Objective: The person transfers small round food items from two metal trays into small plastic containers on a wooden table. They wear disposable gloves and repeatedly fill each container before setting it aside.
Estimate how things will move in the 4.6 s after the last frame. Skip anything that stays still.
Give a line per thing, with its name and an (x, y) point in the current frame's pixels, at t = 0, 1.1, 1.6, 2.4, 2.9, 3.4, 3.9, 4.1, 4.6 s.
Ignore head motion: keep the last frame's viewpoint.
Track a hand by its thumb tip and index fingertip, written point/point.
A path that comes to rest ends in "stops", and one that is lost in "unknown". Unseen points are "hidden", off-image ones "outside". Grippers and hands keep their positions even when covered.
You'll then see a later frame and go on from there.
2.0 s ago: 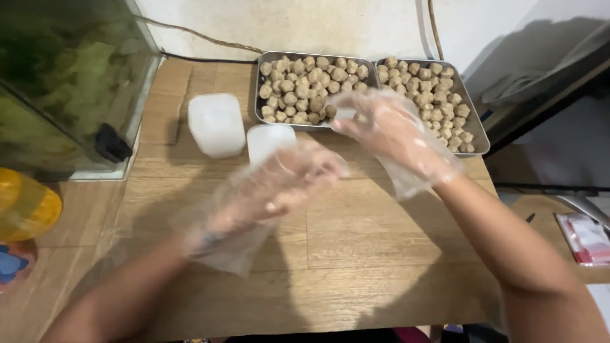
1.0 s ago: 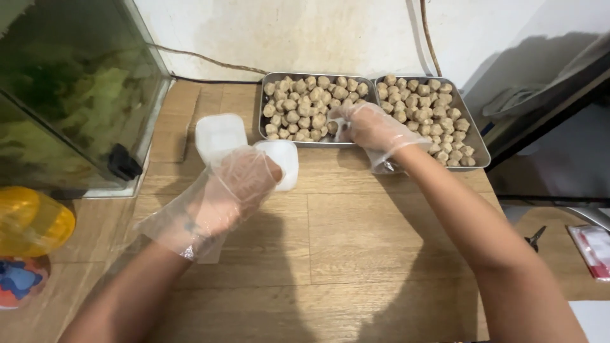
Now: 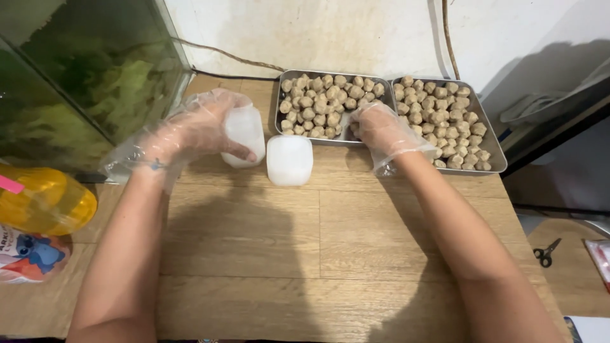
small clear plastic container: (240, 126) (259, 99) (373, 226) stops
pair of meatballs: (355, 128) (358, 126) (381, 197) (365, 235) (369, 229) (371, 231) (370, 227) (367, 227) (370, 232)
pair of meatballs: hidden hidden (376, 106) (376, 106) (364, 104) (365, 108) (374, 207) (371, 211) (366, 217)
left hand: (250, 164)/(246, 116) (270, 119)/(275, 62) (361, 258)/(380, 198) (365, 190)/(396, 201) (371, 261)/(380, 194) (373, 256)/(371, 221) (375, 243)/(380, 193) (365, 211)/(386, 199) (379, 260)/(375, 184)
right hand: (357, 140)/(355, 134) (355, 127)/(354, 135) (405, 206)/(368, 197) (376, 234)/(372, 242) (371, 121)/(367, 112) (363, 125)/(359, 121) (373, 196)/(365, 206) (382, 224)/(358, 209) (379, 206)/(379, 198)

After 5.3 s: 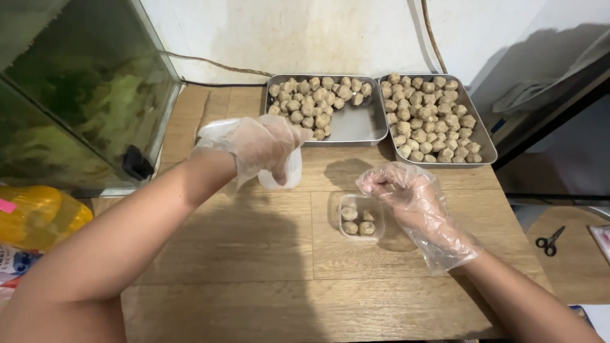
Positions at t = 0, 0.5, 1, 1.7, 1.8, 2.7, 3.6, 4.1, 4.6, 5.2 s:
small clear plastic container: (361, 217) (361, 217) (361, 217) (353, 216) (353, 215) (482, 300) hidden hidden hidden hidden
small clear plastic container: (217, 131) (217, 131) (217, 131) (217, 131) (217, 131) (217, 131) (221, 128) (220, 130) (330, 170) (345, 203)
clear plastic lid: (283, 162) (280, 136) (354, 183) (353, 210) (353, 210) (482, 296) hidden hidden hidden hidden
pair of meatballs: hidden hidden hidden hidden hidden hidden (317, 125) (321, 123) (331, 121) hidden
left hand: (279, 189)/(287, 150) (291, 176)/(295, 143) (351, 221)/(357, 152) (333, 202)/(338, 202) (335, 203)/(340, 203) (268, 161)/(277, 160) (207, 146)/(206, 153) (215, 154)/(215, 154) (311, 207)/(321, 190) (351, 227)/(347, 228)
right hand: (362, 192)/(365, 187) (357, 189)/(359, 180) (348, 220)/(346, 148) (331, 211)/(328, 160) (328, 208)/(326, 160) (321, 115)/(321, 112) (367, 158)/(369, 151) (316, 133)/(315, 121) (342, 125)/(326, 121) (359, 197)/(353, 188)

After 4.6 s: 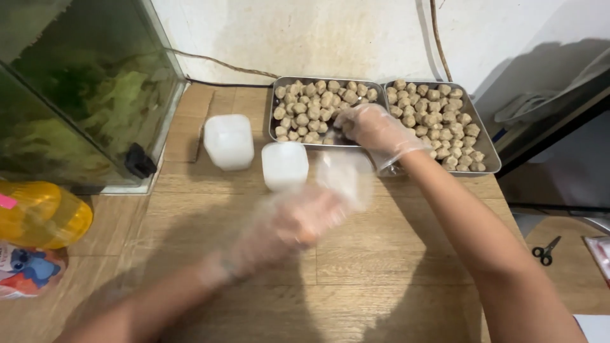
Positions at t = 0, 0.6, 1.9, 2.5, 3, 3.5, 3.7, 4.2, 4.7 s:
small clear plastic container: (343, 179) (356, 212) (355, 211) (357, 212) (355, 213) (359, 213) stops
clear plastic lid: (285, 162) (285, 162) (285, 162) (285, 162) (285, 162) (285, 162) (292, 167) (329, 134) (367, 208)
pair of meatballs: (339, 128) hidden hidden hidden hidden (356, 225) (356, 225) (356, 225) hidden
pair of meatballs: hidden hidden (336, 121) (353, 184) (355, 196) (356, 211) (356, 211) (356, 211) hidden
left hand: (322, 215)/(332, 198) (360, 236)/(356, 237) (354, 232)/(358, 222) (356, 233)/(358, 230) (361, 235)/(352, 236) (304, 180)/(312, 139) (294, 196)/(293, 157) (344, 179)/(358, 123) (342, 206)/(337, 188)
right hand: (350, 132)/(334, 128) (368, 205)/(361, 197) (336, 135)/(340, 130) (361, 196)/(353, 184) (373, 232)/(343, 223) (385, 184)/(389, 180) (373, 194)/(376, 185) (376, 210)/(376, 151) (367, 244)/(355, 184)

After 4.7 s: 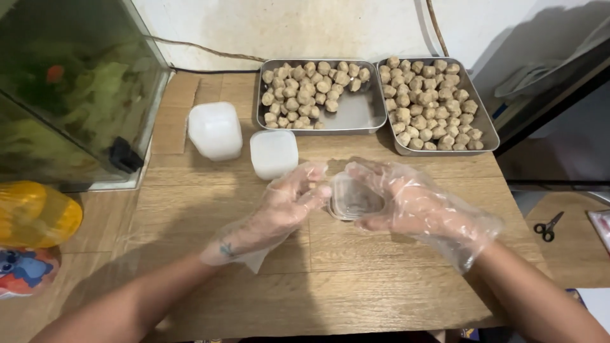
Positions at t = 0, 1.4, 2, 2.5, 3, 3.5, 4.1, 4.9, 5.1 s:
small clear plastic container: (213, 122) (213, 122) (222, 123) (206, 112) (361, 191) (359, 189) stops
pair of meatballs: hidden hidden (330, 100) (330, 100) (332, 99) (353, 161) hidden hidden hidden
pair of meatballs: hidden hidden hidden hidden hidden hidden (344, 82) (342, 83) (345, 97)
left hand: (334, 192)/(329, 173) (218, 155)/(230, 153) (208, 138)/(220, 145) (192, 105)/(201, 127) (346, 198)/(353, 200) (354, 217)/(357, 215) (353, 213)/(349, 217) (361, 210)/(360, 198) (360, 206)/(358, 196)
right hand: (361, 230)/(347, 169) (332, 130)/(334, 121) (374, 164)/(369, 157) (353, 121)/(354, 114) (345, 122)/(344, 112) (356, 176)/(350, 167) (374, 209)/(370, 207) (346, 88)/(343, 87) (345, 110)/(343, 102)

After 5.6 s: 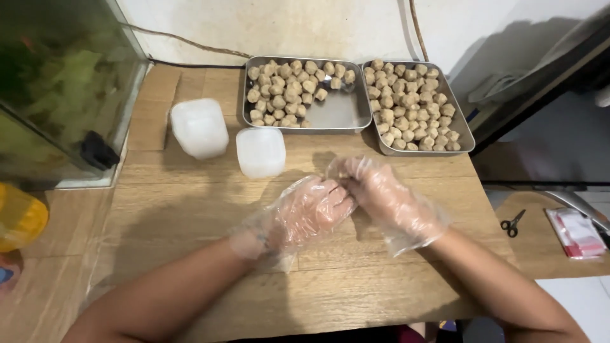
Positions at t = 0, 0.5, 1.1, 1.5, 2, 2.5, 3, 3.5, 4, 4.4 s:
small clear plastic container: (346, 185) (346, 186) (347, 182) (347, 182) (347, 182) (347, 182) (347, 182) (349, 185) (436, 263) (436, 263)
clear plastic lid: (260, 149) (260, 149) (265, 150) (268, 150) (268, 151) (356, 164) (354, 179) (350, 180) (435, 259) (435, 259)
left hand: (346, 202)/(341, 205) (346, 200)/(339, 200) (302, 174)/(304, 126) (267, 177)/(274, 133) (262, 182)/(275, 132) (361, 200)/(354, 126) (340, 168)/(336, 138) (339, 188)/(346, 168) (338, 181)/(353, 157) (179, 127)/(171, 106)
right hand: (320, 191)/(318, 174) (347, 165)/(347, 167) (372, 160)/(370, 161) (363, 160)/(364, 155) (357, 158)/(363, 153) (345, 207)/(349, 125) (361, 211)/(350, 158) (349, 197)/(336, 145) (297, 57)/(298, 49) (297, 86)/(294, 90)

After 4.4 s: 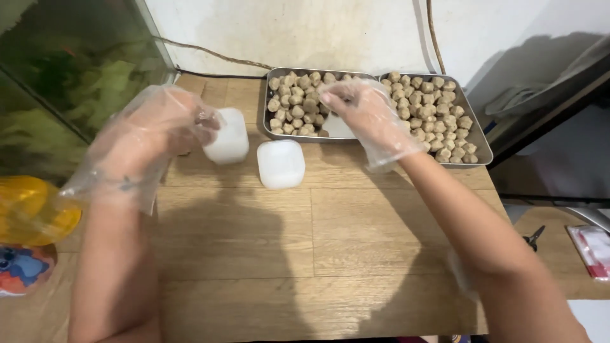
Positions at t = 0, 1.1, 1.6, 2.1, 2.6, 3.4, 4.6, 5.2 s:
small clear plastic container: (225, 128) (226, 123) (364, 186) (359, 193) (363, 194) (361, 193) stops
pair of meatballs: hidden (332, 105) (336, 107) (326, 106) (367, 167) hidden (357, 199) (358, 199)
pair of meatballs: hidden hidden hidden hidden hidden (351, 82) (360, 152) (357, 186)
left hand: (212, 131)/(205, 112) (215, 125)/(214, 130) (350, 222)/(370, 225) (364, 216)/(360, 216) (365, 216)/(359, 220) (368, 210)/(357, 215) (357, 225)/(368, 219) (352, 205)/(359, 211)
right hand: (320, 95)/(316, 99) (387, 152)/(387, 148) (334, 112)/(333, 106) (321, 103)/(321, 94) (358, 162)/(348, 156) (362, 162)/(359, 162) (361, 164)/(356, 158) (356, 180)/(361, 188)

